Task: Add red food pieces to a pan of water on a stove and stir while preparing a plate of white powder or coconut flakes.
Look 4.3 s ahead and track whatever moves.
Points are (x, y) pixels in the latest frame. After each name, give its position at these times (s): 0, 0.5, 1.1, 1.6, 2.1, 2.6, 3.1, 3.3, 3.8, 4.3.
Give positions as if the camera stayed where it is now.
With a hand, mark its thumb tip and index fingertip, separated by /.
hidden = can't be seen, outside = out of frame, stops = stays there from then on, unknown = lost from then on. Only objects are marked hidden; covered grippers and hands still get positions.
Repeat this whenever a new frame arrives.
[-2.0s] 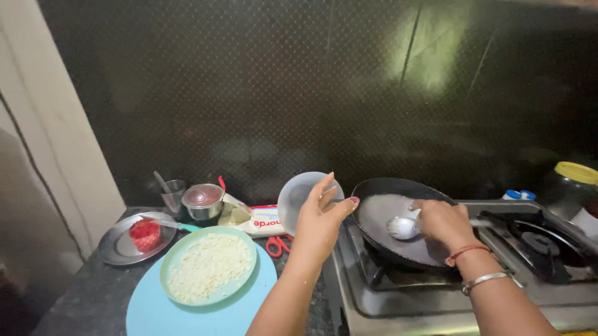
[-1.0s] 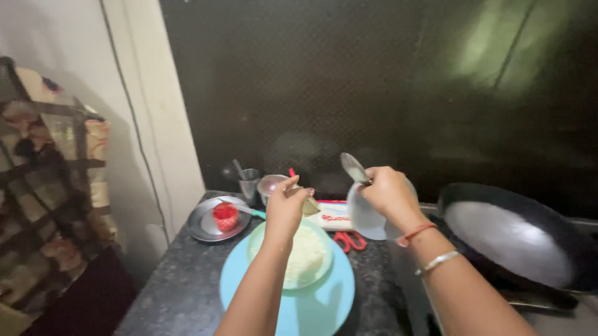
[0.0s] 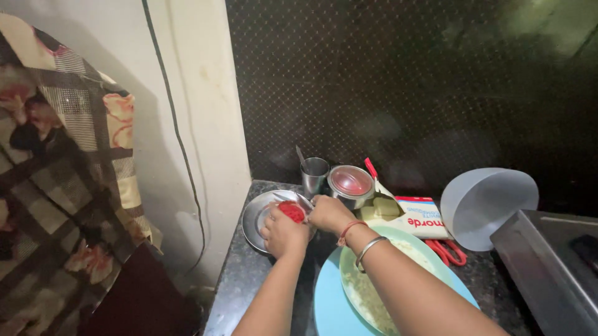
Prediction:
steel spoon: (305, 203) (312, 202) (309, 216) (307, 227) stops
red polka-dot paper cup: (291, 214) (294, 214) (292, 197) (386, 196) (592, 224) outside outside outside outside outside
red food pieces: (292, 212) (294, 210) (292, 196) (395, 197) outside outside outside outside outside outside
left hand: (311, 223)/(271, 206) (307, 222)/(278, 206) (312, 201)/(279, 189) (414, 217)/(377, 176) outside outside outside outside outside outside
right hand: (308, 216)/(313, 207) (322, 211)/(322, 197) (316, 217)/(312, 214) (420, 167)/(383, 178) outside outside outside outside outside outside

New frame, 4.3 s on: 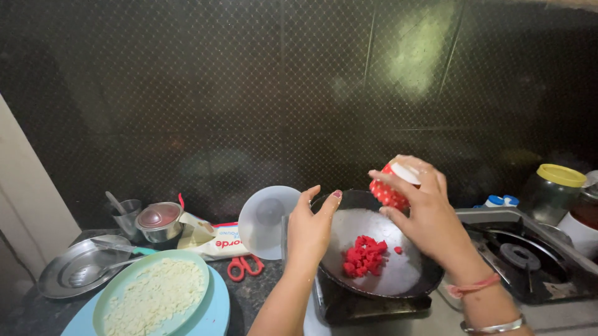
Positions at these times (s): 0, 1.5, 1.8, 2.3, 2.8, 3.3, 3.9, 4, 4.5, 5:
red polka-dot paper cup: (392, 187) (382, 231) (377, 228) (379, 198) (382, 194) (325, 198) (246, 267) (247, 289) (259, 321) (268, 308)
left hand: (337, 195)/(314, 189) (348, 206)/(349, 206) (350, 208)/(356, 213) (337, 197)/(334, 195) (337, 198)/(333, 193) (293, 200)/(296, 193) (225, 243)/(232, 239) (223, 258)/(223, 253) (225, 261)/(228, 256) (330, 266)/(330, 262)
right hand: (382, 216)/(372, 178) (384, 196)/(368, 224) (382, 195)/(366, 215) (378, 205)/(389, 169) (375, 207)/(390, 165) (317, 211)/(341, 177) (240, 278)/(251, 247) (248, 290)/(252, 270) (256, 305)/(262, 271) (392, 271)/(403, 236)

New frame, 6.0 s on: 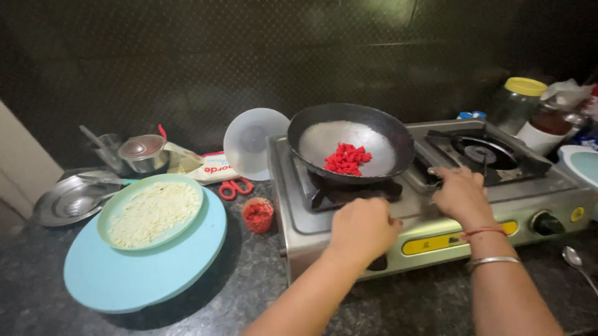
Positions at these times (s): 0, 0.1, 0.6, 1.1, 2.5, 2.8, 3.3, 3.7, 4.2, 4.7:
black and steel gas lighter: (423, 171) (425, 170) (426, 181) (423, 199) (384, 216) (387, 210) (382, 216) (380, 216) (395, 205) (442, 192)
left hand: (400, 223)/(384, 223) (400, 241)/(381, 234) (402, 268)/(387, 249) (392, 280)/(389, 253) (389, 264)/(391, 265) (391, 271)/(394, 268) (400, 268)/(381, 270) (412, 266)/(383, 292) (397, 259)/(376, 277) (395, 260)/(378, 279)
right hand: (438, 193)/(432, 167) (435, 198)/(432, 170) (435, 178)/(425, 179) (458, 207)/(435, 196) (408, 220)/(389, 209) (411, 219)/(394, 207) (414, 226)/(391, 212) (406, 223)/(392, 216) (417, 215)/(407, 207) (473, 183)/(465, 188)

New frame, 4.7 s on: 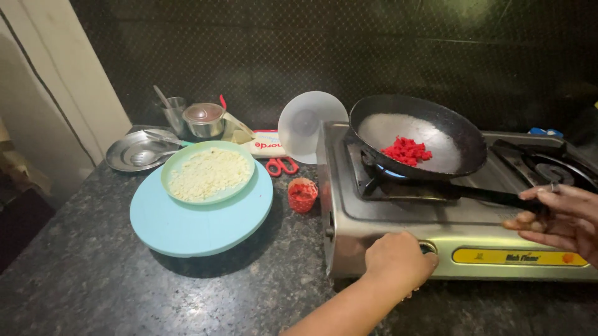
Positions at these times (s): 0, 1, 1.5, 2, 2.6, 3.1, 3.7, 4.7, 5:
black and steel gas lighter: (500, 198) (464, 192) (465, 185) stops
black stove knob: (426, 251) (417, 261) (414, 256) (415, 254) (409, 249) stops
left hand: (436, 258)/(415, 274) (441, 188)/(441, 156) (418, 147)/(396, 111) (421, 146)/(400, 111) (423, 145)/(401, 112) (418, 142)/(398, 109) (400, 140)/(383, 107) (396, 145)/(384, 109) (395, 146)/(384, 110)
right hand: (534, 194)/(521, 200) (464, 205)/(475, 190) (406, 256)/(434, 254) (408, 265)/(430, 254) (413, 262)/(425, 247) (417, 266)/(426, 249) (417, 268)/(420, 252) stops

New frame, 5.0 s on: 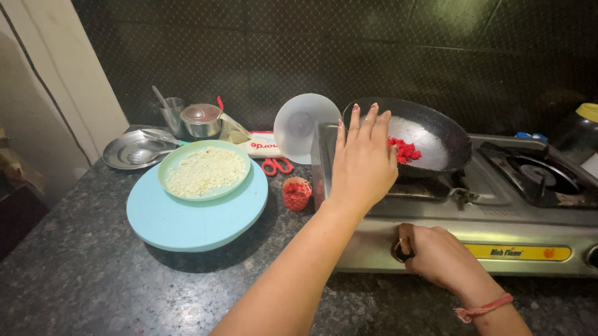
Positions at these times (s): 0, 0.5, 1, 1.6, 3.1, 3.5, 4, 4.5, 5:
black stove knob: (403, 250) (414, 254) (414, 254) (414, 254) (414, 254) (423, 260) (421, 260) (421, 260) (416, 257)
left hand: (394, 148)/(384, 113) (398, 142)/(390, 104) (417, 100)/(408, 59) (440, 84)/(428, 61) (443, 206)/(456, 183) (449, 211)/(451, 203) (446, 208)/(446, 207) (446, 208)/(442, 211) (460, 206)/(456, 203)
right hand: (412, 265)/(412, 249) (408, 220)/(419, 209) (423, 108)/(424, 83) (429, 104)/(427, 93) (426, 248)/(440, 237) (419, 268)/(439, 264) (413, 268)/(431, 268) (413, 269)/(431, 268) (418, 258)/(435, 257)

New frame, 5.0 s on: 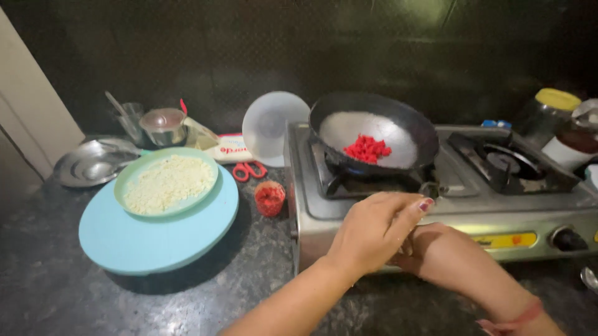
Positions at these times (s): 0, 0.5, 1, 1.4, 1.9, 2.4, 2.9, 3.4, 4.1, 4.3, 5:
left hand: (423, 208)/(422, 203) (384, 121)/(373, 107) (374, 118)/(366, 101) (376, 115)/(369, 100) (364, 126)/(368, 104) (362, 131)/(367, 109) (365, 127)/(366, 107) (376, 102)/(365, 79) (380, 95)/(373, 84) (377, 98)/(370, 90) (372, 116)/(366, 105)
right hand: (392, 258)/(409, 255) (401, 128)/(402, 101) (382, 119)/(374, 102) (385, 118)/(376, 101) (389, 122)/(379, 103) (390, 129)/(378, 106) (388, 128)/(378, 105) (401, 96)/(397, 75) (392, 104)/(390, 89) (388, 129)/(386, 111) (382, 129)/(380, 128)

